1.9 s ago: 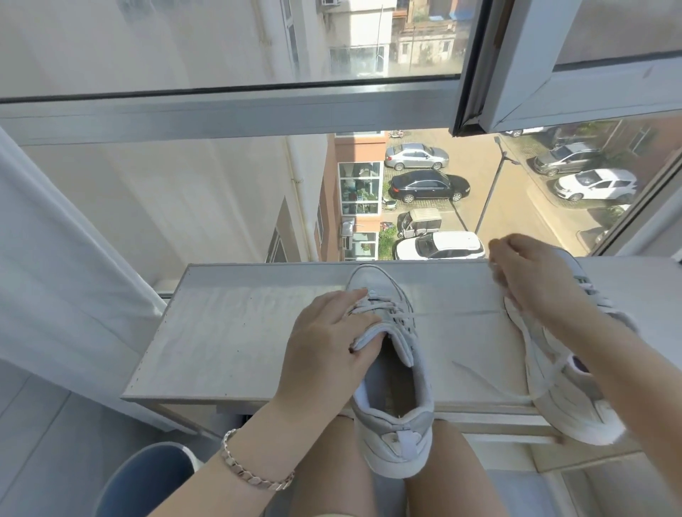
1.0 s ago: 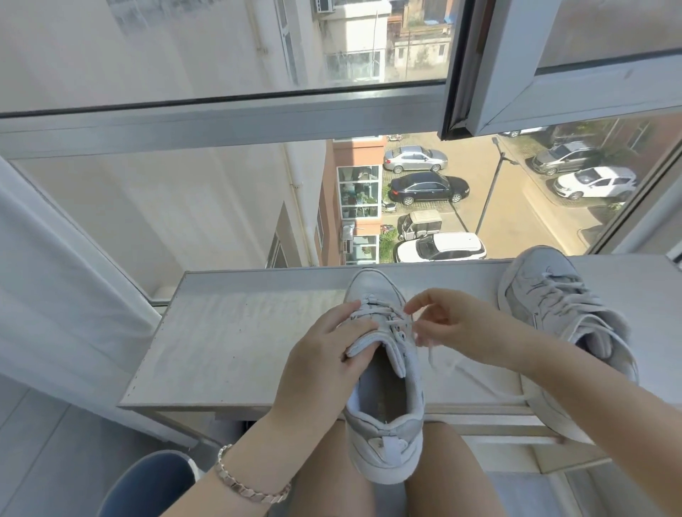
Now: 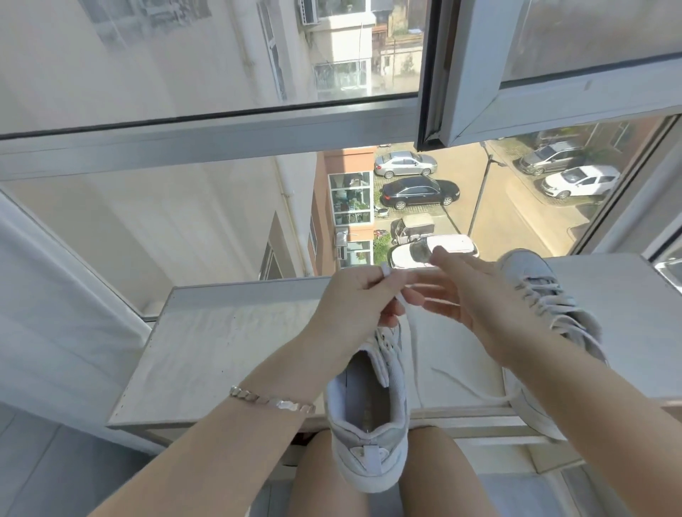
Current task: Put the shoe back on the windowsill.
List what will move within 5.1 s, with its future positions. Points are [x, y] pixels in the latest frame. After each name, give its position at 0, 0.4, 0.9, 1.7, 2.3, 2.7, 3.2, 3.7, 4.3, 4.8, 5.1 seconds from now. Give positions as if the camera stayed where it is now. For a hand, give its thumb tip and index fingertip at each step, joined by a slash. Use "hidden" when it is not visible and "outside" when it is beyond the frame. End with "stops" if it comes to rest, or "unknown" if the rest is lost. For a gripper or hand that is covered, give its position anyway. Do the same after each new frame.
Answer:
white sneaker: [369, 386] [369, 386] [375, 377] [374, 377] [372, 378] [372, 378] [370, 379] [367, 370] stops
white shoelace: [401, 309] [388, 316] [382, 311] [372, 311] [368, 313] [370, 314] [363, 314] [387, 327] [373, 320] [382, 332] [385, 335]
left hand: [406, 276]/[422, 289] [366, 264]/[379, 272] [419, 374]/[390, 331] [416, 373]/[387, 329] [414, 373]/[388, 333] [415, 371]/[387, 327] [405, 366]/[384, 339] [404, 354]/[385, 331] [413, 361]/[386, 337] [403, 357]/[381, 336] [407, 363]/[384, 337]
right hand: [426, 245]/[415, 257] [405, 357]/[393, 366] [398, 304]/[394, 295] [377, 315]/[380, 318] [362, 321]/[378, 325] [387, 322]/[384, 312] [374, 330]/[375, 340] [450, 264]/[451, 274] [382, 313]/[392, 338] [393, 339]/[397, 354] [403, 344]/[419, 384]

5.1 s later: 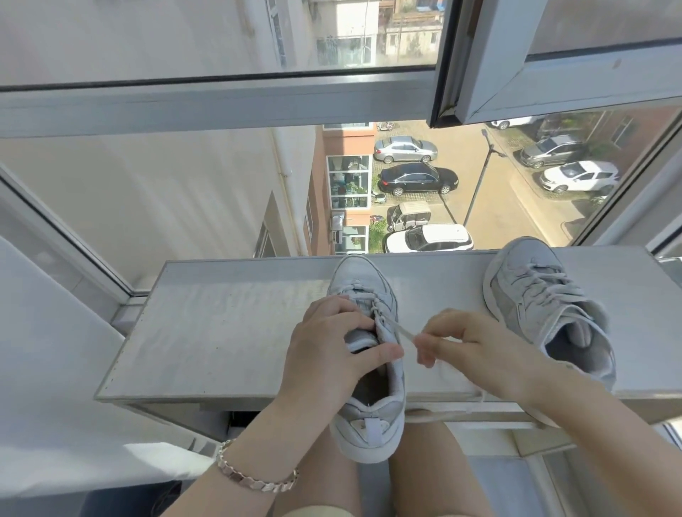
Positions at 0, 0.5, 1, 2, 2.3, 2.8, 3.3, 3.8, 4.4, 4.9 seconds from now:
white shoelace: [388, 319] [385, 317] [425, 312] [381, 299] [389, 299] [371, 294] [375, 297] [373, 293] stops
left hand: [409, 348]/[386, 320] [407, 346]/[383, 324] [420, 318]/[433, 304] [376, 248]/[386, 271] [374, 306]/[386, 269] [365, 327]/[364, 326] [356, 312]/[355, 312] [362, 315]/[361, 309] stops
right hand: [407, 329]/[421, 369] [392, 315]/[397, 338] [429, 212]/[405, 235] [369, 315]/[368, 325] [430, 266]/[422, 276] [400, 277]/[395, 292] [399, 266]/[396, 275] [380, 276]/[389, 279] [376, 288]/[382, 288] [375, 294]/[377, 300]

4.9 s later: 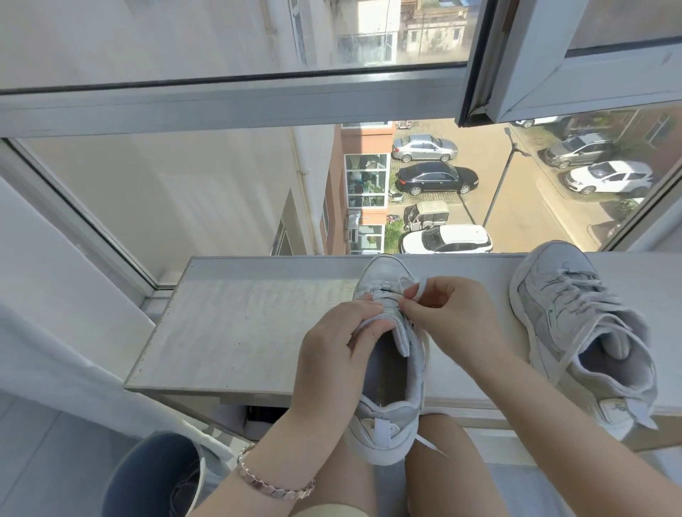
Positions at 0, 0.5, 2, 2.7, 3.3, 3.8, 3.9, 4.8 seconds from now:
white sneaker: [389, 358] [388, 358] [381, 356] [381, 357] [382, 356] [383, 357] [383, 357] [373, 364]
white shoelace: [391, 294] [391, 294] [387, 293] [358, 304] [363, 305] [346, 298] [345, 298] [357, 294]
left hand: [384, 318]/[386, 306] [385, 319]/[388, 309] [378, 296]/[376, 307] [277, 286]/[282, 284] [378, 300]/[364, 302] [229, 270]/[214, 286] [221, 257]/[206, 281] [341, 276]/[348, 290]
right hand: [398, 296]/[400, 302] [402, 301]/[403, 308] [391, 294]/[394, 296] [397, 308]/[396, 289] [393, 305]/[402, 298] [394, 311]/[402, 310] [394, 312]/[402, 311] [371, 274]/[363, 286]

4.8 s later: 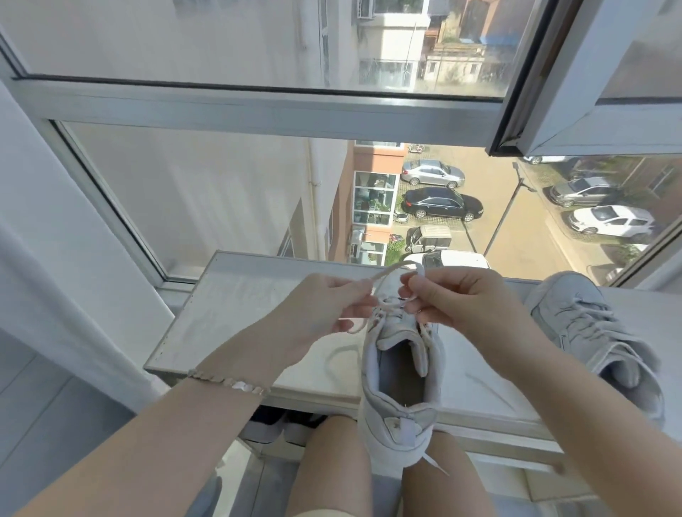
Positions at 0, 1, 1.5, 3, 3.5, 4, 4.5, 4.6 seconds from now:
white sneaker: [401, 365] [416, 366] [428, 354] [426, 354] [427, 356] [439, 359] [445, 357] [447, 357]
white shoelace: [387, 298] [372, 317] [388, 322] [396, 322] [391, 322] [388, 326] [394, 323] [395, 321]
left hand: [372, 281]/[374, 295] [361, 312]/[359, 308] [400, 332]/[394, 329] [394, 337]/[411, 329] [403, 334]/[405, 329] [411, 344]/[409, 334] [468, 369]/[419, 326] [467, 370]/[421, 327]
right hand: [405, 281]/[397, 291] [429, 330]/[371, 311] [449, 349]/[411, 341] [412, 349]/[407, 342] [400, 331]/[409, 334] [421, 318]/[434, 325] [412, 329]/[434, 335] [412, 337]/[441, 333]

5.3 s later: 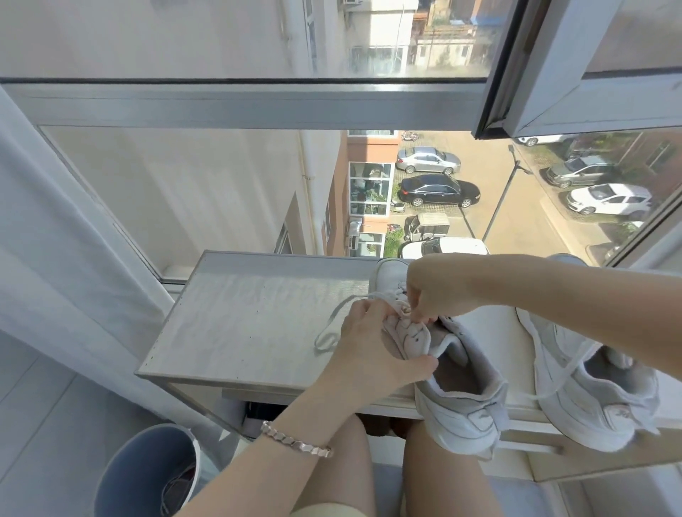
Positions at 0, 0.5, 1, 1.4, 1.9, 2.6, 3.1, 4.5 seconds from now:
white sneaker: [439, 354] [438, 353] [450, 357] [374, 311] [367, 332] [388, 325] [386, 328] [382, 328]
white shoelace: [388, 302] [421, 293] [471, 312] [410, 293] [377, 284] [413, 262] [417, 298] [398, 289]
left hand: [437, 359]/[411, 320] [430, 353]/[411, 306] [407, 317]/[407, 338] [331, 298]/[326, 322] [357, 279]/[361, 268] [395, 283]/[408, 270] [409, 270]/[431, 275] [408, 322]/[404, 302]
right hand: [414, 311]/[429, 324] [480, 229]/[469, 245] [466, 274]/[482, 295] [464, 308]/[496, 337] [369, 283]/[385, 303] [509, 213]/[491, 235] [449, 232]/[430, 251] [400, 288]/[408, 294]

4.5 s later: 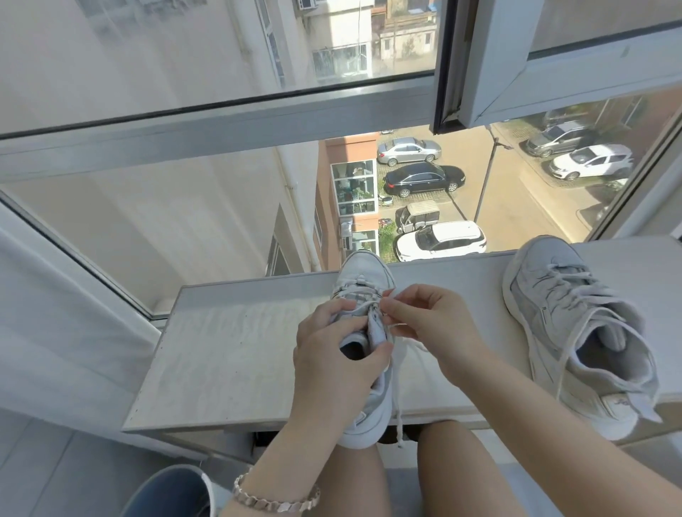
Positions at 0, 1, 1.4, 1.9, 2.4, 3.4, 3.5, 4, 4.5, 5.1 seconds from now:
white shoelace: [374, 304] [365, 304] [370, 299] [374, 314] [375, 312] [376, 310] [381, 317] [379, 318] [390, 306] [380, 292]
left hand: [389, 337]/[383, 316] [387, 337]/[384, 317] [390, 336]/[386, 319] [396, 342]/[387, 321] [394, 336]/[387, 324] [400, 330]/[387, 315] [403, 332]/[377, 312] [397, 335]/[355, 301] [405, 334]/[367, 294] [314, 314]/[324, 345]
right hand: [376, 302]/[384, 309] [368, 308]/[373, 308] [374, 308]/[371, 313] [376, 321]/[359, 315] [400, 302]/[393, 316] [399, 300]/[399, 332] [417, 318]/[415, 353] [383, 322]/[394, 342] [436, 248]/[438, 280] [424, 184]/[404, 191]

